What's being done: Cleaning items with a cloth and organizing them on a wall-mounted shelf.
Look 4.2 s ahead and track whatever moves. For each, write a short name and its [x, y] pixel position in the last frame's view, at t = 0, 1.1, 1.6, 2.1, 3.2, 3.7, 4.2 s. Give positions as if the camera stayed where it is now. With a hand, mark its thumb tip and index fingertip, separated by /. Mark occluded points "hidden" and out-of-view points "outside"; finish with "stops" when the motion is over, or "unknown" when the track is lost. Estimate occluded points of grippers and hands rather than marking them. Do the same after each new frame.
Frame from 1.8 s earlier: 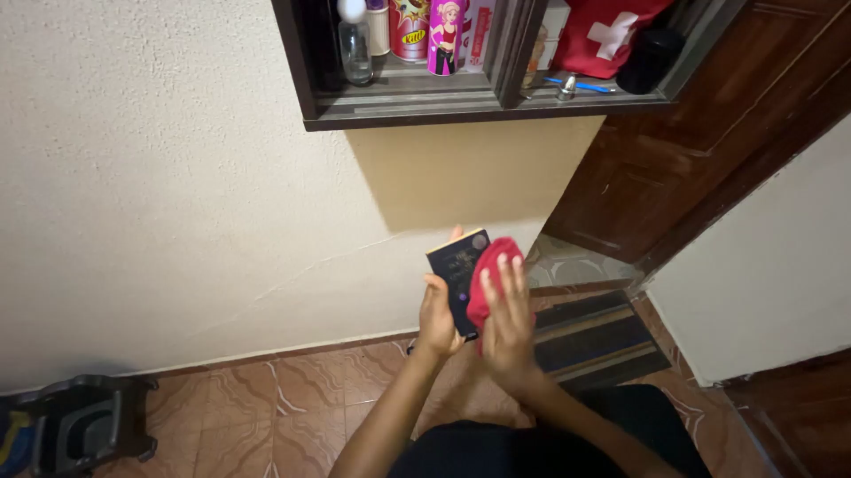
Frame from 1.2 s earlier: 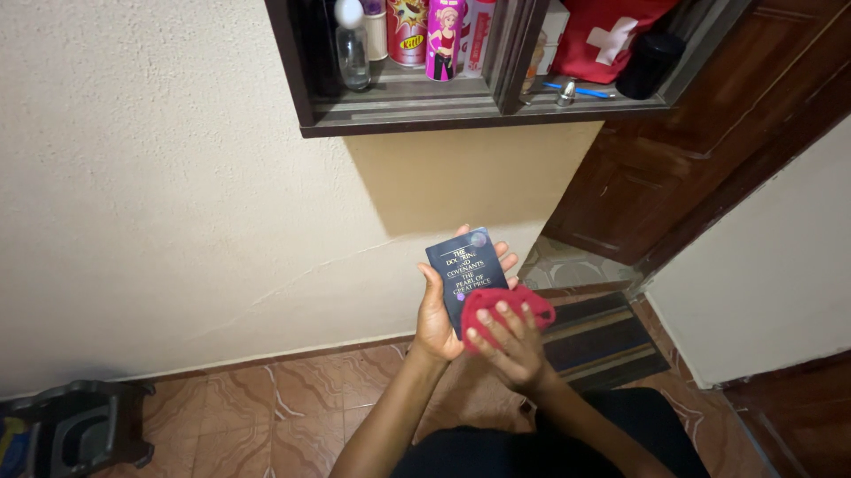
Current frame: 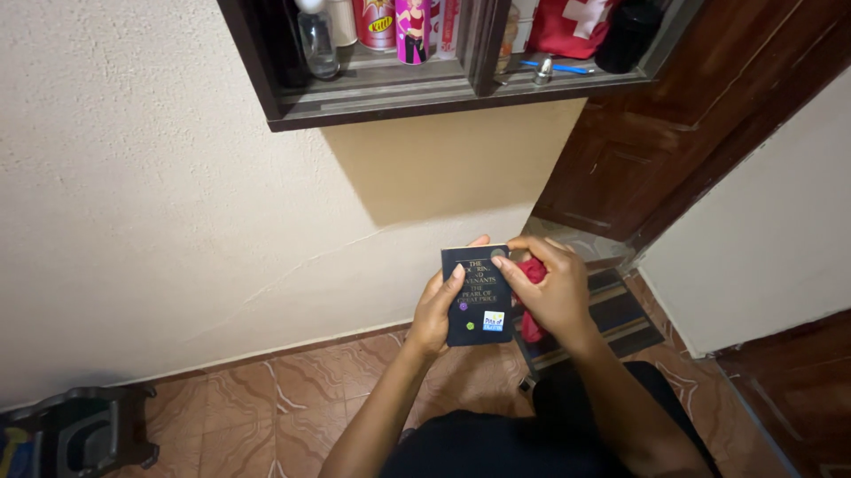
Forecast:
small black book: [477, 296] [483, 301] [485, 303] [488, 307] [501, 280] [551, 284] [570, 287]
red cloth: [531, 292] [538, 314] [533, 315] [537, 316] [602, 326] [635, 326] [660, 326]
left hand: [461, 267]/[481, 241] [473, 276]/[495, 253] [476, 278]/[495, 256] [468, 276]/[496, 256] [477, 262]/[494, 227] [529, 262]/[537, 230] [568, 272]/[565, 240]
right hand: [497, 260]/[507, 249] [513, 268]/[511, 265] [512, 268]/[509, 268] [511, 271]/[509, 273] [516, 337]/[519, 297] [550, 348]/[535, 317] [592, 316]/[601, 273]

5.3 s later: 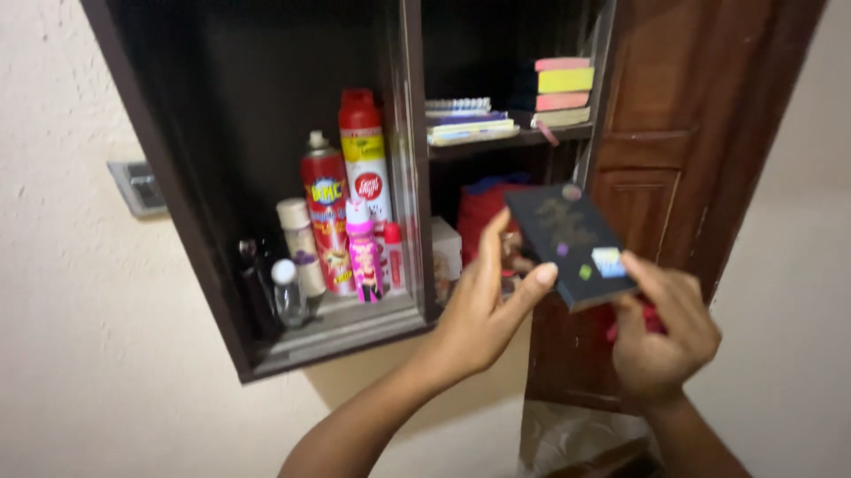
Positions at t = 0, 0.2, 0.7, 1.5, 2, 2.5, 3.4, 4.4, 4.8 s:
small black book: [572, 244] [577, 149] outside [609, 6] [597, 13] [588, 24] stops
red cloth: [644, 319] [657, 240] [637, 134] [623, 109] [683, 111] [681, 112] [673, 122] [667, 118] [661, 115]
left hand: [549, 270]/[516, 206] [561, 195]/[503, 110] [591, 42]/[546, 16] [539, 25]/[508, 51] [522, 32]/[498, 55] [526, 53]/[497, 61] [503, 94]/[502, 84] [497, 76]/[491, 67] [494, 75]/[490, 68]
right hand: [615, 280]/[628, 262] [639, 205]/[652, 177] [632, 56]/[650, 20] [590, 43]/[604, 12] [588, 64]/[589, 31] [578, 77]/[584, 38] [559, 97]/[568, 98] [565, 100]/[538, 82] [559, 91]/[546, 80]

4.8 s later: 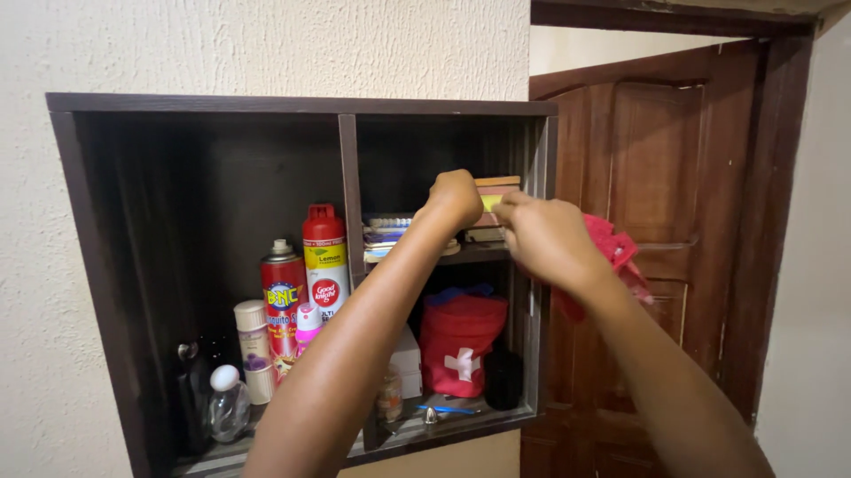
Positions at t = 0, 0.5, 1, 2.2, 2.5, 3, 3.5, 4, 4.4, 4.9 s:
red cloth: [609, 252] [603, 253] [603, 260] [608, 272] [553, 313] outside outside outside outside hidden
left hand: [466, 205]/[463, 198] [461, 188]/[450, 187] [476, 186]/[456, 187] [474, 220]/[462, 207] [488, 228]/[477, 205] outside/[483, 466] outside outside outside outside
right hand: [510, 228]/[499, 217] [506, 231]/[505, 209] [500, 233]/[492, 224] [506, 235]/[512, 230] [530, 251]/[529, 237] [629, 413]/[592, 422] outside outside outside unknown

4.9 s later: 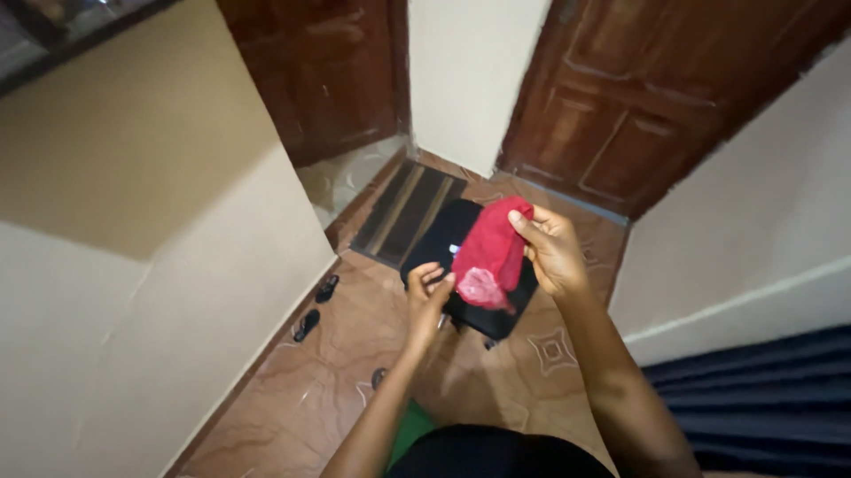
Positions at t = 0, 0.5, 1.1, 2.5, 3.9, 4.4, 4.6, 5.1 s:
red cloth: [491, 255] [526, 269] [516, 227] [554, 161] [540, 237] [529, 262] [529, 259] [513, 255]
large blue and white toothpaste tube: [455, 250] [455, 250] [455, 250] [455, 250] [455, 250] [455, 250] [483, 249] [491, 228]
left hand: [449, 279]/[434, 266] [499, 281]/[498, 267] [472, 181]/[481, 177] [519, 180]/[498, 178] [475, 278]/[477, 280] [507, 288]/[506, 294] [514, 296]/[512, 300] [493, 259]/[489, 263]
right hand: [516, 217]/[504, 210] [558, 248]/[549, 235] [564, 210]/[553, 210] [596, 101]/[591, 97] [538, 222]/[531, 216] [501, 259]/[496, 246] [500, 261]/[497, 250] [500, 245]/[501, 242]

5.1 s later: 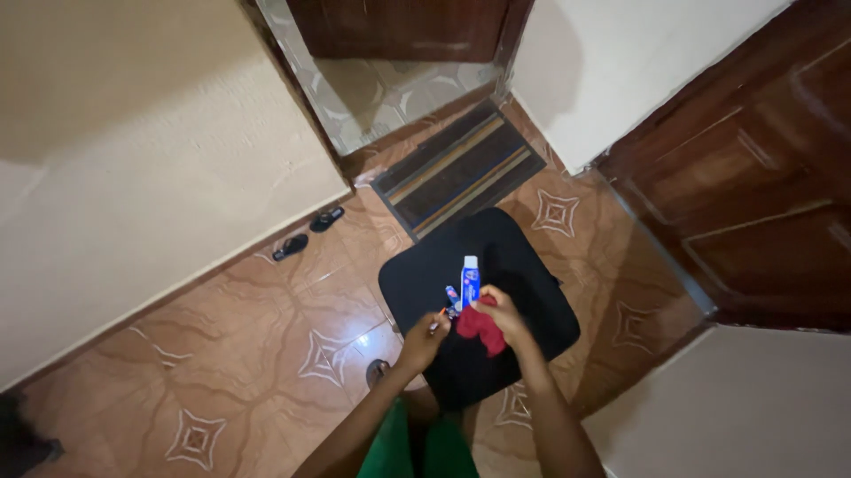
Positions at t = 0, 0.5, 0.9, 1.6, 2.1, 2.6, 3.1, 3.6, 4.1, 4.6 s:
red cloth: [480, 325] [481, 360] [463, 321] [387, 368] [386, 407] [487, 403] [433, 380] [449, 436] outside [447, 459]
large blue and white toothpaste tube: [471, 283] [435, 320] [389, 308] [345, 357] [344, 378] [353, 425] outside outside outside outside
left hand: [447, 325]/[444, 323] [430, 287]/[451, 262] [380, 272]/[400, 238] [349, 314]/[399, 291] [348, 338]/[387, 303] [386, 356]/[404, 334] [391, 427]/[401, 420] [387, 427]/[384, 430] [386, 434]/[396, 429] [381, 441]/[396, 437]
right hand: [472, 306]/[476, 301] [470, 329]/[464, 324] [491, 296]/[487, 285] [397, 392]/[374, 371] [377, 413]/[366, 398] [506, 396]/[516, 359] [456, 353]/[444, 346] [438, 415]/[433, 367] [480, 440]/[444, 390] [458, 407]/[444, 380]

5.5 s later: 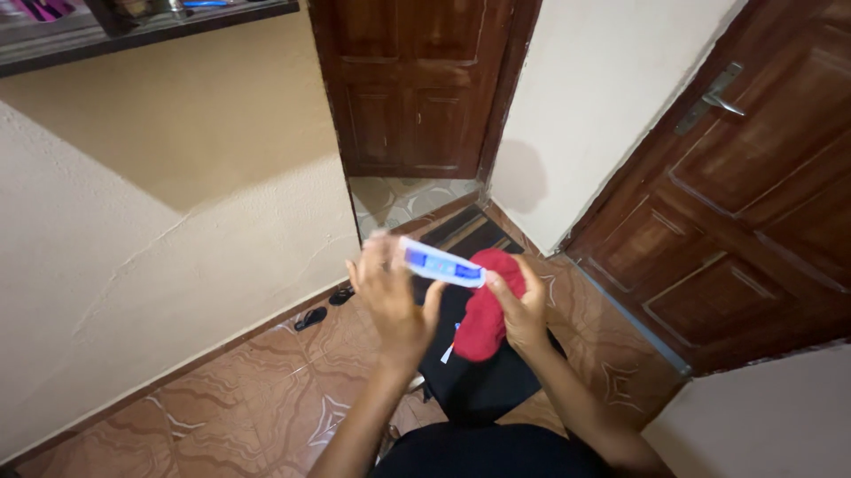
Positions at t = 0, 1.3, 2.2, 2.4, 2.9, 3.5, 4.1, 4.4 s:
red cloth: [487, 305] [471, 296] [466, 279] [452, 316] [480, 304] [488, 301] [551, 265] [499, 292]
large blue and white toothpaste tube: [443, 264] [451, 251] [464, 267] [463, 262] [455, 276] [474, 285] [447, 292] [450, 285]
left hand: [437, 273]/[399, 241] [453, 282]/[458, 275] [426, 276]/[463, 266] [415, 280]/[455, 268] [450, 292]/[456, 292] [467, 295]/[457, 303] [433, 303]/[430, 320] [435, 295]/[426, 314]
right hand: [491, 275]/[491, 261] [469, 272]/[478, 233] [461, 289]/[458, 269] [443, 311]/[439, 291] [521, 257]/[487, 239] [500, 254]/[492, 250] [596, 220]/[573, 225] [541, 244]/[507, 240]

